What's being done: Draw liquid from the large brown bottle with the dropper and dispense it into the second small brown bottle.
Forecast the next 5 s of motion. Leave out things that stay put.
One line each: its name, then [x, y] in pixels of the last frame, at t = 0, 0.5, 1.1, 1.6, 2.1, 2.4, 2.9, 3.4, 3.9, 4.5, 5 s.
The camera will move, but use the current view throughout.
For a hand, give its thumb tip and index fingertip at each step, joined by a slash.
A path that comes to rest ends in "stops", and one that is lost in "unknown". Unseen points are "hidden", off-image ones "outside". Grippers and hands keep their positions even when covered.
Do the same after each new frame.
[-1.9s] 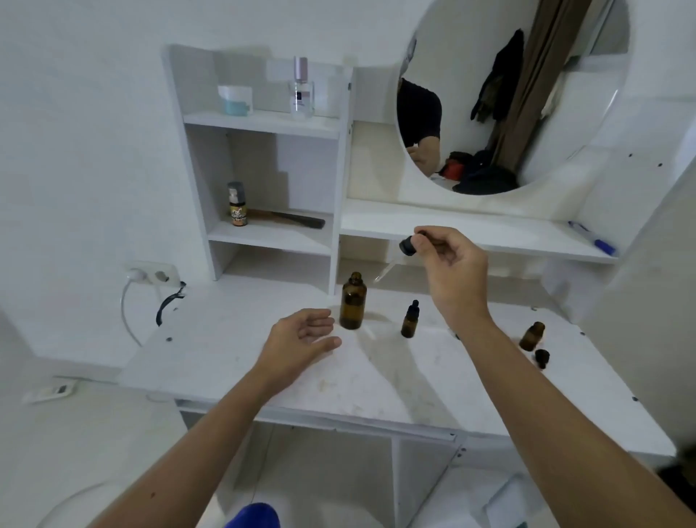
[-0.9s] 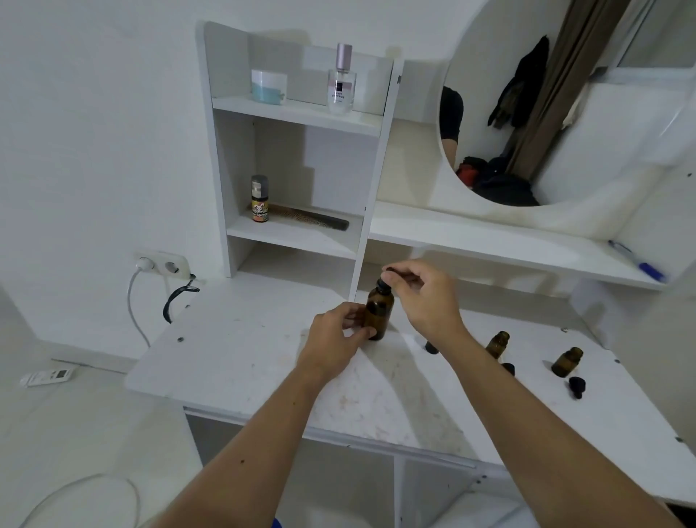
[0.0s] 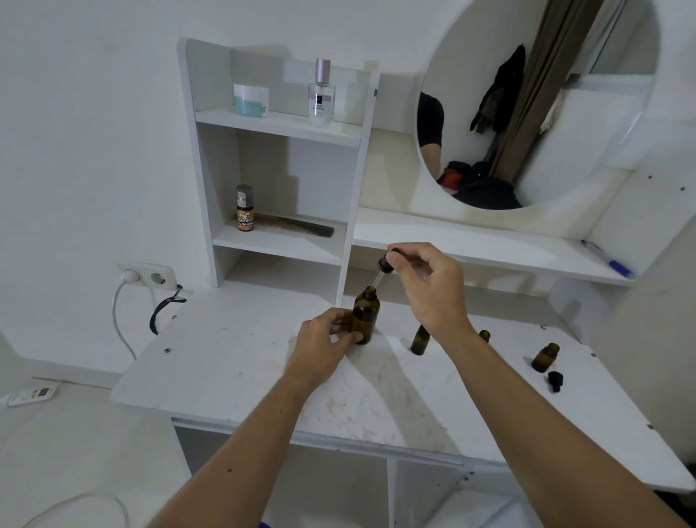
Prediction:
large glass dropper with black cap: [386, 265] [440, 253] [548, 304] [525, 309] [519, 311] [511, 309] [519, 275] [410, 249] [373, 277] [371, 287] [371, 287]
left hand: [357, 335]/[352, 314] [359, 342]/[345, 318] [477, 388]/[461, 359] [485, 349]/[476, 333] [484, 349]/[479, 336] [482, 348]/[479, 336] [471, 372]/[456, 347] [359, 343]/[337, 318] [368, 333]/[357, 309] [369, 334]/[353, 311] [437, 377]/[426, 359]
right hand: [394, 258]/[390, 250] [455, 246]/[450, 237] [565, 298]/[560, 289] [535, 304]/[533, 298] [527, 301]/[526, 305] [520, 300]/[516, 299] [532, 269]/[529, 261] [421, 242]/[419, 233] [377, 269]/[373, 262] [384, 279]/[382, 266] [506, 359]/[509, 349]

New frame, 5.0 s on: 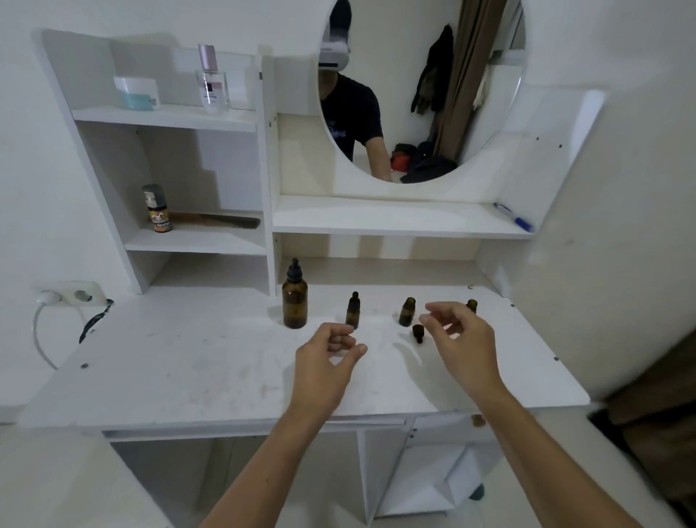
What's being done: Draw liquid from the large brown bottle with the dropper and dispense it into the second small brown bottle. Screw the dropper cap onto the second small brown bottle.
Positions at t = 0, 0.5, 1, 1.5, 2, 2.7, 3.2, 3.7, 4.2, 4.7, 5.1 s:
small black dropper cap: [419, 333] [421, 330] [446, 305] [434, 297] [414, 301] stops
left hand: [364, 347]/[352, 332] [410, 313]/[404, 296] [414, 316]/[409, 304] [415, 318]/[410, 307] stops
right hand: [425, 320]/[428, 310] [419, 332]/[424, 336] [447, 312]/[449, 301] [440, 304]/[434, 292] [415, 308]/[413, 300] [417, 305]/[419, 301] [416, 306]/[416, 299] [421, 305]/[414, 296] [416, 305]/[413, 299] stops

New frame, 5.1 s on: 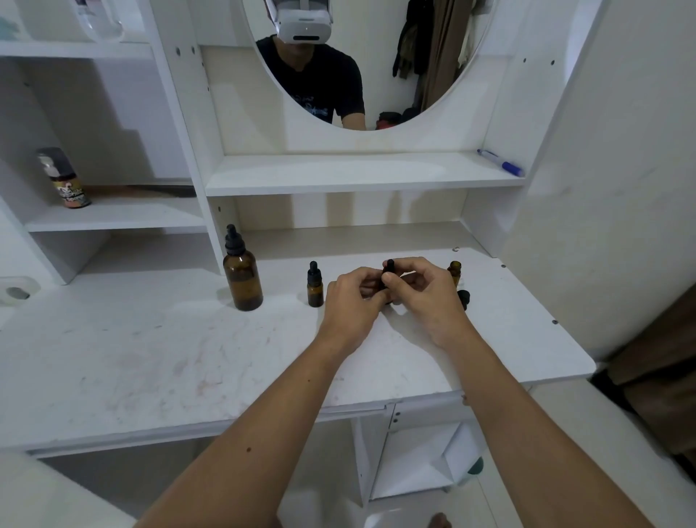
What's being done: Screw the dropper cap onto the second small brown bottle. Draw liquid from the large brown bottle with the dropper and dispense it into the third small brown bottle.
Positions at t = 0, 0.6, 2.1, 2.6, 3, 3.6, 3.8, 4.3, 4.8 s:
large glass dropper with black cap: [234, 241] [234, 241] [231, 232] [257, 164] [410, 204] [504, 222] [498, 222] [476, 239] [485, 230]
left hand: [390, 287]/[386, 278] [336, 341]/[329, 310] [247, 299]/[232, 275] [250, 302]/[230, 280] [295, 328]/[257, 306] [456, 294]/[434, 267] [459, 287]/[440, 261] [451, 285]/[452, 273] [453, 285]/[450, 270]
right hand: [385, 277]/[386, 265] [390, 263]/[404, 240] [234, 223]/[235, 218] [266, 150]/[263, 139] [423, 191]/[417, 182] [519, 214]/[514, 208] [511, 217]/[505, 212] [481, 229]/[479, 230] [491, 224]/[493, 218]

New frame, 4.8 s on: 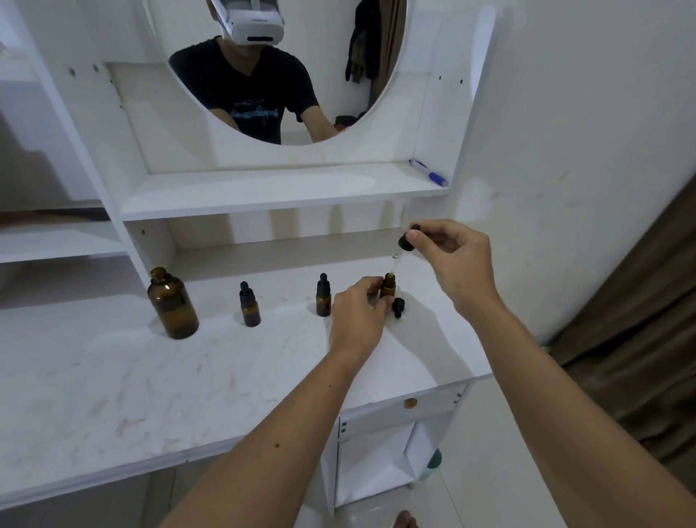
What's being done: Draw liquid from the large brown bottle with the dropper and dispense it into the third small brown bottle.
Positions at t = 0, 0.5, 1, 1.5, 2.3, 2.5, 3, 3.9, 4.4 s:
large glass dropper with black cap: [407, 242] [358, 218] [177, 217] [149, 229] [154, 260] [146, 243] [267, 189] [416, 238] [413, 235]
left hand: [387, 294]/[385, 279] [314, 357]/[300, 325] [179, 335]/[139, 306] [178, 323]/[163, 300] [180, 323]/[162, 302] [179, 326]/[163, 303] [180, 343]/[127, 325] [393, 292]/[386, 276] [387, 291]/[385, 280]
right hand: [412, 236]/[413, 230] [367, 209]/[373, 203] [185, 209]/[190, 200] [148, 219]/[153, 210] [152, 244]/[151, 246] [141, 230]/[144, 228] [271, 171]/[274, 168] [424, 231]/[425, 229] [420, 224]/[421, 224]

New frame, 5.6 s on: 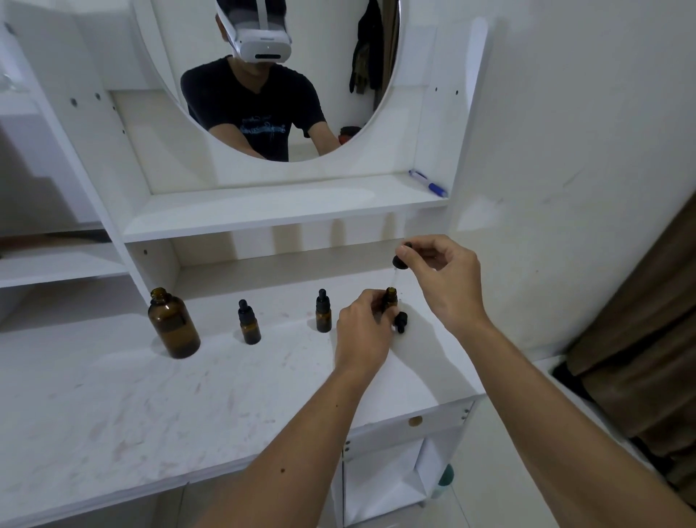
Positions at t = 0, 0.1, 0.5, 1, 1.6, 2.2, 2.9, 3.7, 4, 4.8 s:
large glass dropper with black cap: [400, 261] [405, 254] [368, 225] [198, 232] [149, 255] [153, 284] [150, 233] [400, 246] [418, 250] [401, 264]
left hand: [389, 305]/[384, 292] [392, 304]/[380, 288] [345, 346]/[335, 330] [175, 359]/[144, 335] [182, 341]/[168, 319] [181, 339]/[166, 320] [181, 341]/[165, 322] [340, 359]/[315, 329] [389, 328]/[368, 300] [386, 310]/[387, 297]
right hand: [400, 250]/[405, 249] [407, 244]/[411, 240] [375, 209]/[377, 210] [201, 218]/[201, 215] [142, 245]/[145, 240] [146, 272]/[142, 275] [146, 219]/[145, 213] [408, 236]/[404, 231] [427, 241]/[424, 236] [403, 255]/[402, 258]

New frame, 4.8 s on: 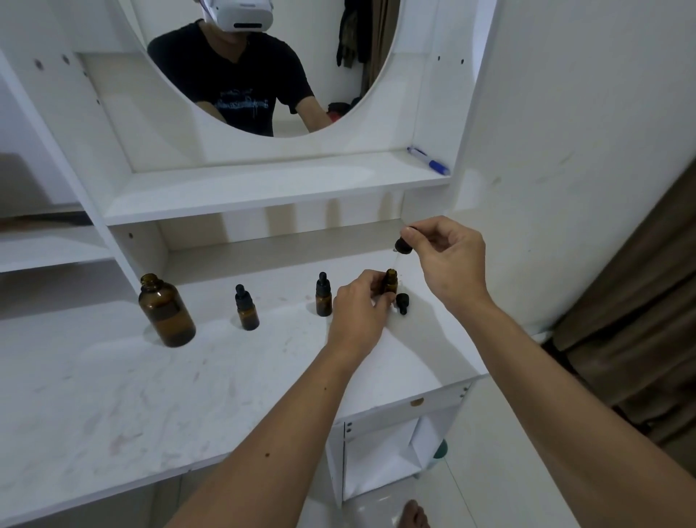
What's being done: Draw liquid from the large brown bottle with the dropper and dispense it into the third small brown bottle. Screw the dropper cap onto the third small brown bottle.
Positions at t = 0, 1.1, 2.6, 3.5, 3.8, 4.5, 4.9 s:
large glass dropper with black cap: [403, 245] [342, 218] [154, 278] [147, 276] stops
small black dropper cap: [402, 303] [402, 303] [402, 303] [402, 303] [402, 303] [434, 271] [411, 261]
left hand: [387, 293]/[388, 279] [311, 368]/[300, 330] [177, 330]/[157, 306] [297, 355]/[274, 330] [368, 316]/[360, 293] [389, 293]/[385, 279] [389, 292]/[386, 278]
right hand: [406, 235]/[405, 239] [349, 204]/[347, 197] [144, 270]/[141, 260] [404, 312]/[411, 294] [388, 317]/[408, 297] [438, 277]/[438, 265] [421, 263]/[410, 250]

